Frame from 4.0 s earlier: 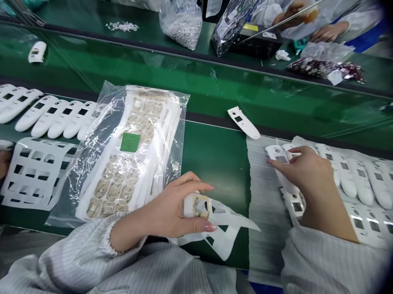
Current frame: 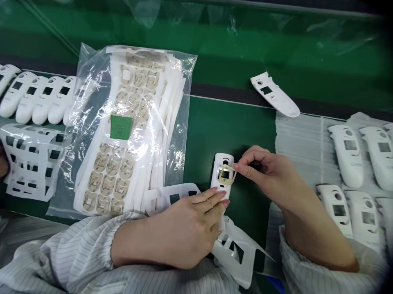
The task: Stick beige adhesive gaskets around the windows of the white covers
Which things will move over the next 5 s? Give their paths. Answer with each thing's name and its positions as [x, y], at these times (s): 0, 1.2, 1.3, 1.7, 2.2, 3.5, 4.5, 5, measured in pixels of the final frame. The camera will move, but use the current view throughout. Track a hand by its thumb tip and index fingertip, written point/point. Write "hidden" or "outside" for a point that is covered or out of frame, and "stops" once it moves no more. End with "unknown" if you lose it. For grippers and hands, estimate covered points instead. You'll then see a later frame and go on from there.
right hand: [232, 162]/[237, 170] [229, 166]/[236, 173] [230, 166]/[235, 173] [230, 166]/[235, 172] [228, 165]/[234, 172] [221, 166]/[233, 172] [223, 171]/[227, 169] [225, 170]/[228, 171]

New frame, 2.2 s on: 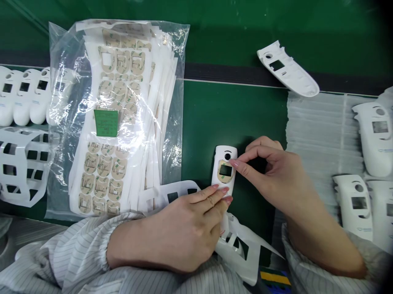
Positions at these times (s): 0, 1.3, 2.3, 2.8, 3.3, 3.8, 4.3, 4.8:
right hand: [230, 159]/[237, 166] [223, 161]/[236, 166] [225, 166]/[229, 164] [227, 166]/[230, 166] [228, 160]/[228, 161] [234, 160]/[234, 165] [227, 170]/[236, 168] [223, 167]/[225, 167]

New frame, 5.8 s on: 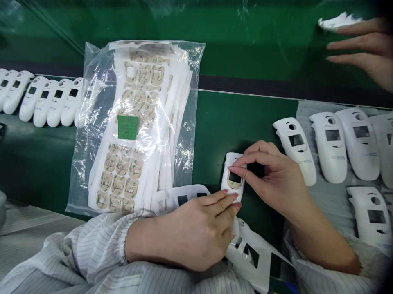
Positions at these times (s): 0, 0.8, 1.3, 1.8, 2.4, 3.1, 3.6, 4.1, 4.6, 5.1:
white backing sheet with cutouts: [228, 233] [229, 232] [235, 234] [246, 229] stops
left hand: [234, 240]/[233, 220] [234, 239]/[233, 221] [228, 175]/[233, 178] [230, 167]/[229, 171] [228, 164]/[227, 169] [228, 163]/[227, 170] [226, 162]/[227, 167] [228, 167]/[230, 165] [226, 169]/[226, 171] [224, 169]/[226, 172]
right hand: [233, 166]/[234, 168] [240, 169]/[243, 171] [240, 166]/[243, 171] [242, 165]/[244, 172] [240, 166]/[244, 172] [240, 165]/[244, 172] [241, 166]/[246, 173] [239, 166]/[244, 172] [238, 166]/[242, 172] [240, 164]/[246, 168]

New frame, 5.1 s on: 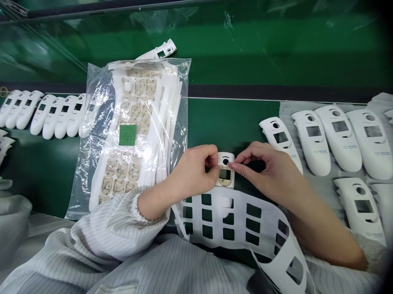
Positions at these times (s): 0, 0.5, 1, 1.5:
white plastic cover with window: [225, 184] [225, 185] [223, 189] [261, 38]
beige adhesive gasket: [225, 176] [225, 176] [226, 182] [260, 41]
left hand: [215, 169]/[216, 171] [216, 169]/[215, 171] [222, 164]/[213, 169] [211, 147]/[204, 156]
right hand: [229, 163]/[236, 166] [232, 166]/[237, 164] [224, 175]/[237, 163] [291, 119]/[282, 103]

